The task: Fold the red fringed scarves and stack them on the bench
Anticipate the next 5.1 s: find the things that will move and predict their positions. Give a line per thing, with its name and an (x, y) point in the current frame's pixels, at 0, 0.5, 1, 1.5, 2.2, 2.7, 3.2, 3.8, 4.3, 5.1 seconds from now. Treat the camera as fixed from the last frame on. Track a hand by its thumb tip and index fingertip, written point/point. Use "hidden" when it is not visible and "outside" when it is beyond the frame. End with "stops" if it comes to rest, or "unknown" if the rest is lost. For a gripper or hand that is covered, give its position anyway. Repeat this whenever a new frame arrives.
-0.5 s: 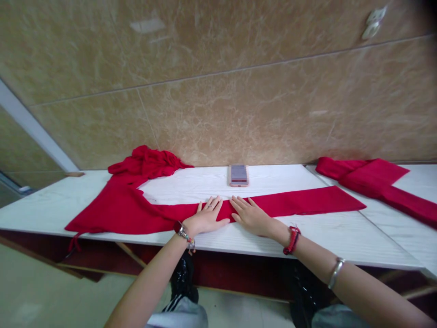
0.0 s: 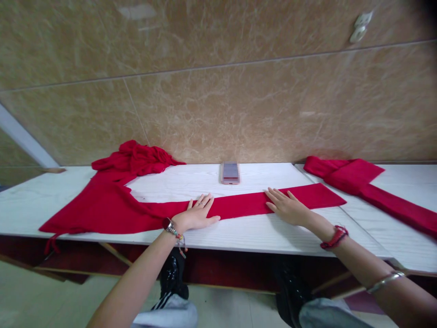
red fringed scarf: (222, 207) (224, 206) (227, 204) (227, 203) (224, 202) (233, 205) (209, 210) (204, 210) stops
left hand: (220, 218)/(215, 199) (223, 214)/(215, 197) (252, 215)/(243, 196) (256, 205)/(246, 197) unknown
right hand: (272, 205)/(265, 201) (307, 196)/(298, 195) (276, 203)/(266, 194) (318, 197)/(310, 192) (313, 196)/(303, 192) (247, 193)/(245, 183) (225, 213)/(219, 200) (225, 214)/(212, 211) (227, 216)/(214, 215) (226, 220)/(213, 218)

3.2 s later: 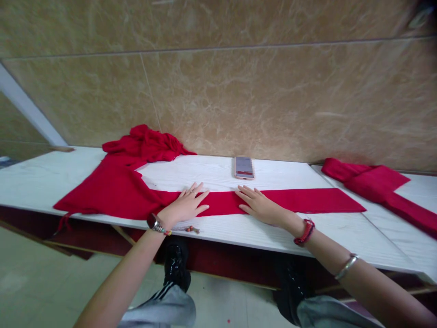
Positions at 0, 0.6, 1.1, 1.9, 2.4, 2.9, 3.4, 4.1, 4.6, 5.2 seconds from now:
red fringed scarf: (222, 203) (218, 202) (216, 204) (216, 204) (222, 203) (224, 200) (227, 191) (223, 191) (203, 192) (188, 192)
left hand: (208, 208)/(210, 194) (190, 201)/(199, 204) (183, 209)/(194, 212) (189, 215)/(193, 219) (219, 213)/(220, 198) (218, 206)/(221, 193) (222, 197)/(223, 185) (200, 200)/(204, 187) unknown
right hand: (239, 208)/(232, 193) (240, 209)/(226, 204) (242, 211)/(227, 208) (241, 214)/(227, 211) (236, 222)/(223, 213) (237, 213)/(227, 201) (239, 202)/(230, 191) (239, 209)/(230, 197) (212, 202)/(207, 187) (179, 202)/(174, 192)

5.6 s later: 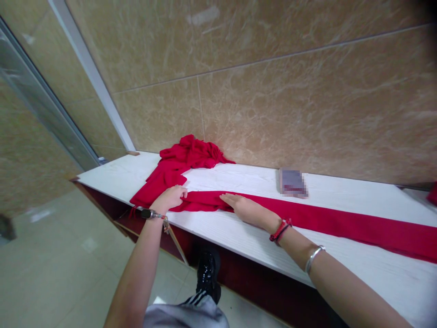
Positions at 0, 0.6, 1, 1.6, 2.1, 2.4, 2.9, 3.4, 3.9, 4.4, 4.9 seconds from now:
red fringed scarf: (229, 201) (229, 201) (228, 204) (226, 203) (227, 202) (234, 203) (254, 204) (272, 206) (266, 206) (270, 205) (275, 206)
left hand: (180, 199)/(187, 199) (187, 195)/(198, 193) (186, 207)/(195, 208) (185, 201)/(195, 198) (216, 204)/(214, 192) (226, 207)/(231, 196) (248, 206)/(244, 195) (264, 213)/(264, 201) (306, 221)/(302, 205) (302, 219)/(297, 205) (264, 212)/(264, 199)
right hand: (234, 206)/(219, 198) (234, 210)/(220, 204) (233, 213)/(220, 210) (232, 216)/(221, 209) (240, 218)/(230, 207) (245, 221)/(234, 209) (272, 225)/(264, 208) (303, 231)/(296, 211) (339, 234)/(331, 215) (365, 237)/(360, 215) (311, 240)/(301, 217)

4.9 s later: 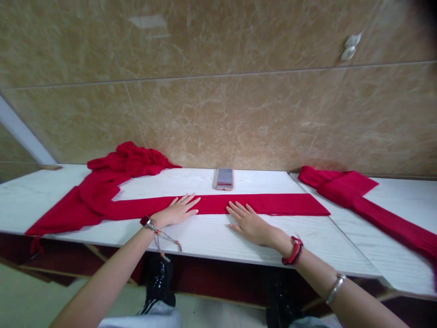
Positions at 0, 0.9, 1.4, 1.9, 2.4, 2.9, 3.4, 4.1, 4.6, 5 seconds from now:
red fringed scarf: (206, 204) (194, 204) (197, 204) (203, 205) (207, 204) (207, 203) (204, 204) (206, 197) (230, 182) (244, 197)
left hand: (198, 211)/(201, 200) (177, 208)/(184, 211) (188, 219)/(195, 206) (199, 213)/(204, 204) (202, 203)/(206, 198) (201, 204)/(207, 198) (208, 196)/(210, 194) (210, 190)/(207, 190) (247, 165)/(246, 166) (286, 167)/(286, 169)
right hand: (229, 226)/(225, 208) (220, 213)/(210, 208) (213, 218)/(205, 210) (227, 213)/(221, 206) (219, 211)/(220, 210) (220, 205)/(216, 203) (216, 204)/(216, 204) (220, 200)/(216, 200) (264, 177)/(254, 171) (312, 182)/(300, 172)

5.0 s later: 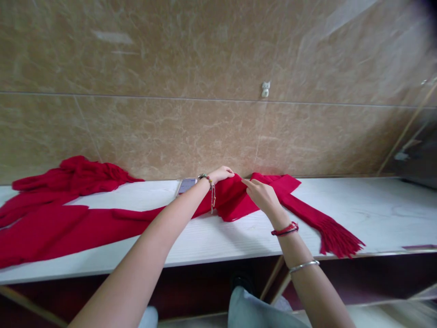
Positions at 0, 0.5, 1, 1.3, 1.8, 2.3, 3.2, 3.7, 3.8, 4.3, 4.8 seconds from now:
red fringed scarf: (201, 206) (187, 216) (177, 214) (174, 212) (155, 216) (158, 216) (164, 219) (166, 219) (166, 219) (159, 220) (153, 218)
left hand: (234, 177)/(235, 178) (251, 216)/(244, 197) (226, 214)/(226, 198) (223, 211)/(224, 197) (193, 208)/(197, 198) (204, 208)/(210, 195) (209, 209)/(219, 204) (223, 213)/(227, 209) (227, 214)/(227, 207) (201, 214)/(215, 206) (204, 213)/(214, 204)
right hand: (249, 187)/(243, 180) (257, 200)/(250, 196) (250, 201)/(246, 198) (241, 200)/(238, 200) (247, 198)/(241, 196) (245, 193)/(243, 194) (255, 205)/(244, 200) (260, 205)/(246, 197) (261, 205)/(247, 197) (248, 207)/(235, 198) (250, 217)/(236, 207)

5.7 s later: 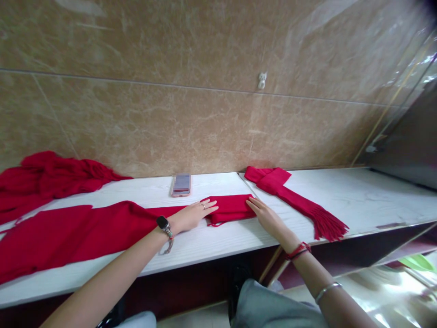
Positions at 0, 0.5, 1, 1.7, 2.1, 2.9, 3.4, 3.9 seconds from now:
left hand: (196, 212)/(218, 208) (221, 221)/(223, 208) (218, 214)/(227, 202) (235, 211)/(236, 201) (232, 200)/(237, 195) (219, 213)/(222, 206) (214, 208)/(230, 203) (211, 211)/(222, 202)
right hand: (260, 211)/(244, 201) (256, 206)/(242, 196) (252, 204)/(239, 196) (247, 201)/(240, 195) (248, 199)/(241, 193) (251, 206)/(243, 198) (256, 208)/(242, 199) (256, 208)/(243, 199)

